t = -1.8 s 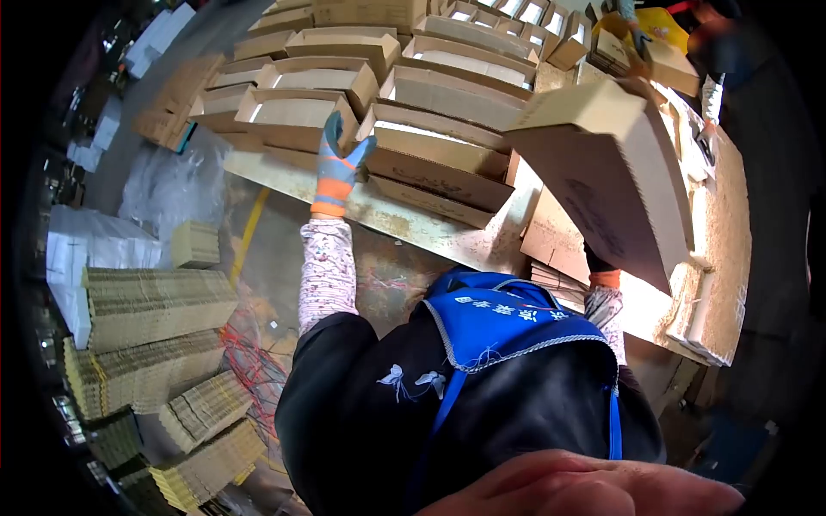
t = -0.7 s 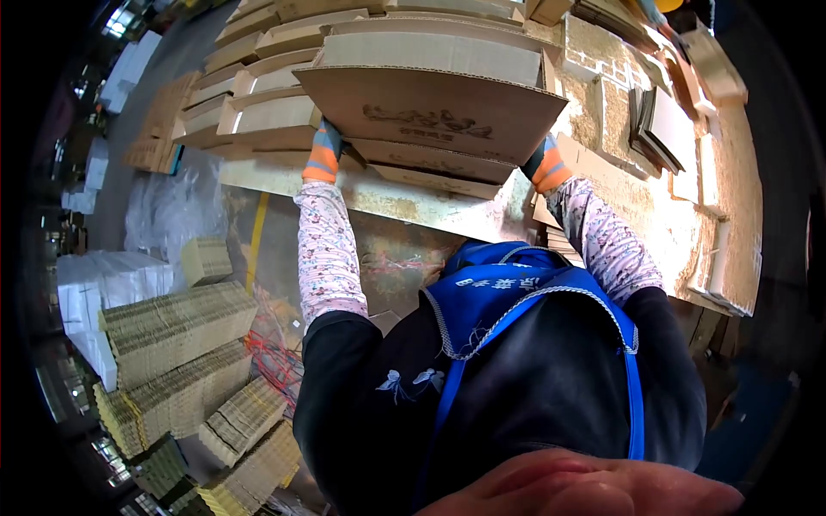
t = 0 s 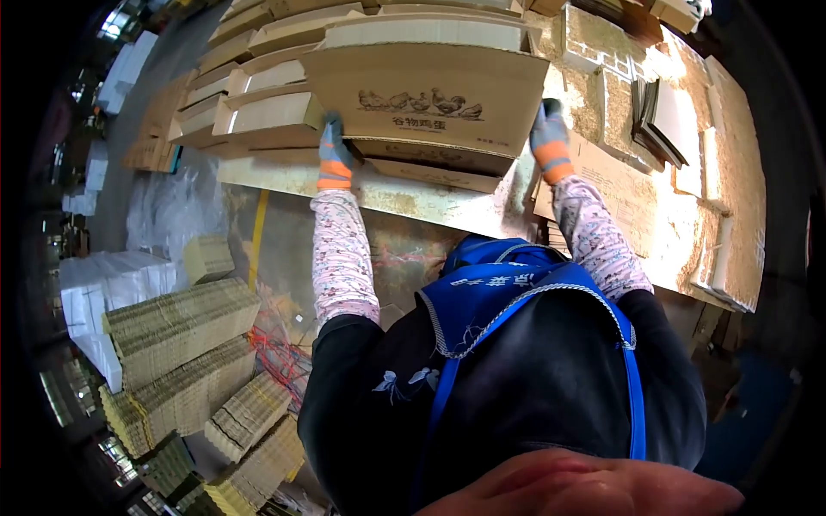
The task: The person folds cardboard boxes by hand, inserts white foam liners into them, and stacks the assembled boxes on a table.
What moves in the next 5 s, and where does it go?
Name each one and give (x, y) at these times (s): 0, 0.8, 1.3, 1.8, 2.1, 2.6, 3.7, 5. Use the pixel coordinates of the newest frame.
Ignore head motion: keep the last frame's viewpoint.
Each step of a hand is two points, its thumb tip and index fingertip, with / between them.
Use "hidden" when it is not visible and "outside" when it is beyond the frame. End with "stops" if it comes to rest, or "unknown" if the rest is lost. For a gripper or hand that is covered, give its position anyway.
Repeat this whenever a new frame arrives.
printed brown cardboard box: (426, 90) (429, 97) (441, 98) (388, 95) (370, 98) (398, 87) stops
printed brown cardboard box: (432, 155) (432, 155) (432, 160) (390, 156) (366, 152) (448, 141) stops
printed brown cardboard box: (435, 175) (435, 175) (448, 182) (427, 177) (392, 171) (464, 164) stops
printed brown cardboard box: (613, 193) (613, 193) (613, 193) (613, 193) (613, 193) (613, 193) (620, 207) (710, 242)
left hand: (330, 117)/(342, 107) (355, 120)/(345, 110) (398, 174)/(407, 166) (379, 166)/(386, 154) (399, 168)/(411, 156) (420, 155)/(414, 150) (563, 211)/(552, 200) (681, 199)/(659, 196)
right hand: (536, 105)/(535, 104) (515, 153)/(523, 121) (488, 194)/(483, 166) (505, 142)/(497, 146) (506, 114)/(497, 106) (513, 76)/(497, 77) (654, 252)/(656, 250) (730, 251)/(732, 233)

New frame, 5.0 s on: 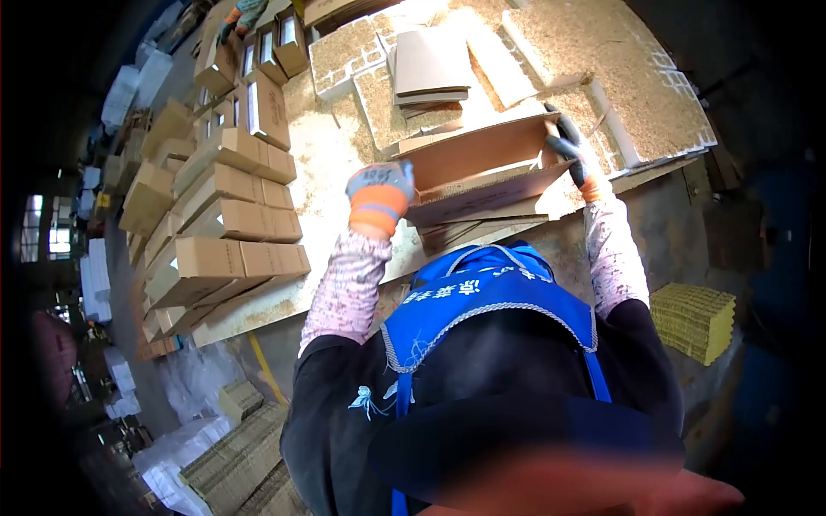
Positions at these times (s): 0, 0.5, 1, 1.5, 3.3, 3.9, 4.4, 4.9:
printed brown cardboard box: (480, 170) (497, 166) (472, 156) (347, 208) (334, 219) (415, 158) (464, 162) (466, 159)
stack of white liner sheets: (431, 64) (431, 64) (431, 64) (431, 66) (561, 35) stops
white foam tray filled with husks: (497, 62) (497, 62) (497, 62) (497, 62) (441, 88) (465, 115) (494, 126) (493, 128)
left hand: (410, 163)/(394, 180) (465, 170)/(450, 133) (457, 204)/(450, 152) (345, 249)/(316, 231) (317, 257)/(330, 248) (390, 186)/(400, 178) (440, 182)/(440, 176) (440, 180)/(440, 175)
right hand: (549, 139)/(548, 112) (550, 145)/(541, 145) (521, 79)/(513, 77) (455, 70)/(466, 64) (451, 90)/(446, 90) (495, 139)/(498, 115) (530, 128)/(519, 123) (593, 39)/(604, 43)

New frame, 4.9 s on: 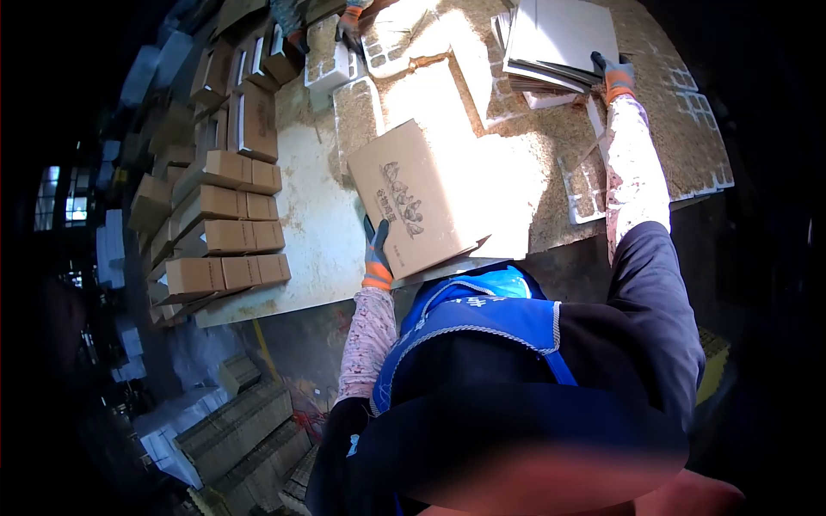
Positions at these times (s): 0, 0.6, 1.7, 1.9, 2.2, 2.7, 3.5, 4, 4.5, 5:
printed brown cardboard box: (416, 200) (417, 197) (417, 198) (413, 174) (423, 196) (426, 211) (432, 212) (426, 215) (449, 218) (454, 227)
white foam tray filled with husks: (449, 165) hidden hidden hidden (414, 169) (419, 195) (490, 220) (464, 208) (446, 199) (458, 215)
white liner sheet: (565, 28) (599, 43) (454, 154) (435, 164) (407, 179) (419, 217) (449, 215) (443, 215) (443, 215) (454, 234)
left hand: (384, 223)/(390, 213) (385, 223)/(383, 212) (390, 226)/(388, 212) (405, 219)/(407, 204) (457, 231)/(463, 227) (392, 212)/(386, 201) (429, 219)/(418, 210) (412, 205)/(407, 192) (326, 159)/(310, 164) (304, 128)/(288, 137)
right hand: (591, 53)/(607, 58) (621, 50)/(631, 44) (481, 187)/(483, 157) (474, 170)/(469, 138) (462, 199)/(433, 180) (455, 218)/(441, 199) (475, 201)/(471, 190) (490, 210)/(496, 199) (505, 214)/(511, 196) (501, 216)/(507, 194)

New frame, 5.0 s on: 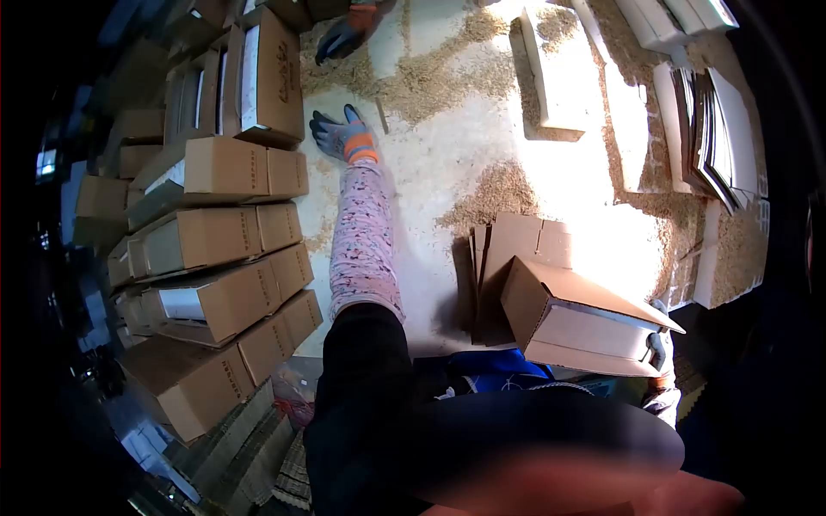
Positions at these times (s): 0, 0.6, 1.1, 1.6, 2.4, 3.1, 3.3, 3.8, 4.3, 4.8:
printed brown cardboard box: (587, 320) (592, 317) (594, 306) (488, 224) (368, 149) (379, 157) stops
printed brown cardboard box: (529, 243) (529, 243) (529, 243) (529, 243) (460, 259) (530, 316) (568, 321) (606, 324) (604, 337) (605, 341)
white foam tray filled with husks: (600, 313) (609, 310) (609, 296) (477, 208) (352, 135) (363, 151) stops
white liner sheet: (594, 335) (602, 330) (604, 316) (479, 236) (356, 149) (368, 168) stops
left hand: (359, 102)/(326, 109) (381, 154)/(346, 149) (482, 235)/(476, 202) (383, 239)/(385, 211) (422, 293)/(391, 262) (475, 357)/(441, 324) (482, 366)/(476, 333) (524, 385)/(512, 356) (574, 409)/(554, 380) (579, 417)/(610, 379)
right hand: (652, 338)/(654, 305) (655, 335)/(653, 332) (654, 330)/(649, 327) (577, 251)/(576, 213) (419, 117)/(434, 106) (633, 319)/(644, 295) (671, 346)/(675, 316) (694, 328)/(699, 308) (667, 356)/(692, 332) (662, 367)/(671, 361)

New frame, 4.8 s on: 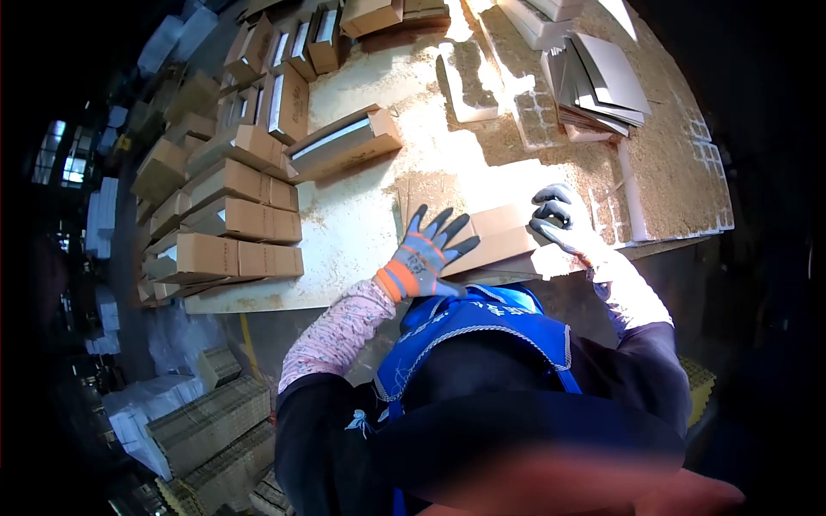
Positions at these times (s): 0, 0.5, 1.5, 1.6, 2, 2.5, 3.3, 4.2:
printed brown cardboard box: (493, 236) (369, 203) (430, 215) (431, 213) (440, 203) (480, 213) (488, 212) (480, 213)
white foam tray filled with husks: (469, 80) (469, 81) (492, 170) (491, 167) (487, 169) (506, 179) (501, 186) hidden
white liner sheet: hidden hidden hidden hidden (617, 77) (617, 77) (583, 170) (526, 196)
left hand: (464, 285)/(478, 240) (371, 275)/(340, 237) (405, 245)/(412, 239) (409, 242)/(414, 233) (420, 239)/(403, 216) (458, 243)/(448, 225) (461, 240)/(453, 226) (460, 245)/(434, 224)
right hand: (536, 229)/(542, 221) (492, 88)/(506, 70) (511, 172)/(513, 162) (513, 174)/(517, 159) (525, 207)/(529, 174) (534, 206)/(535, 190) (598, 206)/(605, 197) (538, 224)/(546, 208)

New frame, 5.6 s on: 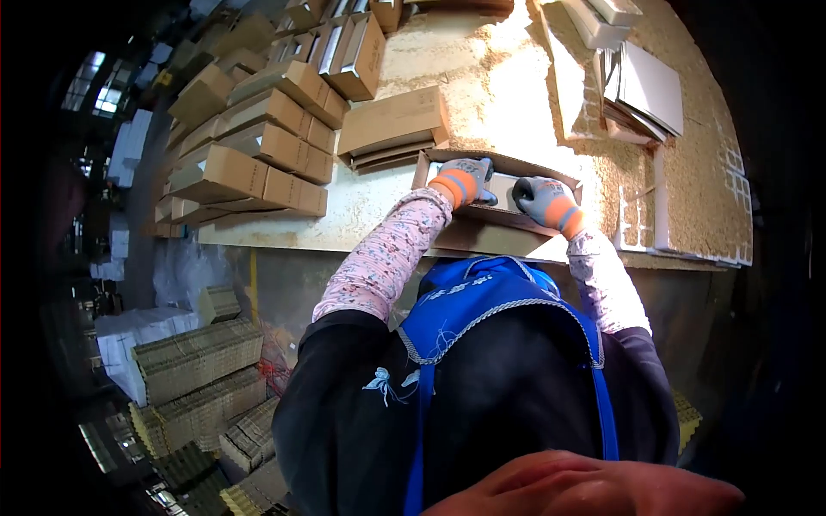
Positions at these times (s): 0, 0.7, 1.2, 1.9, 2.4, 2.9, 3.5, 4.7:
printed brown cardboard box: (498, 191) (499, 196) (499, 197) (502, 193) (505, 194) (500, 201) (538, 227) (531, 104)
white foam tray filled with husks: hidden hidden hidden (516, 176) (512, 174) (500, 177) (551, 206) hidden
white liner sheet: (501, 193) (498, 193) (500, 194) (522, 195) (511, 192) (494, 191) (539, 221) (549, 99)
left hand: (494, 201)/(482, 172) (492, 202)/(481, 187) (492, 202)/(481, 186) (494, 200)/(478, 183) (466, 167)/(459, 161) (445, 175)/(445, 161) (373, 163)/(358, 135) (358, 104)/(354, 98)
right hand: (519, 202)/(521, 194) (507, 199)/(517, 194) (507, 201)/(516, 196) (589, 190)/(587, 182) (556, 197)/(574, 190) (571, 216)/(571, 206) (605, 236)/(603, 231) (600, 118)/(579, 107)

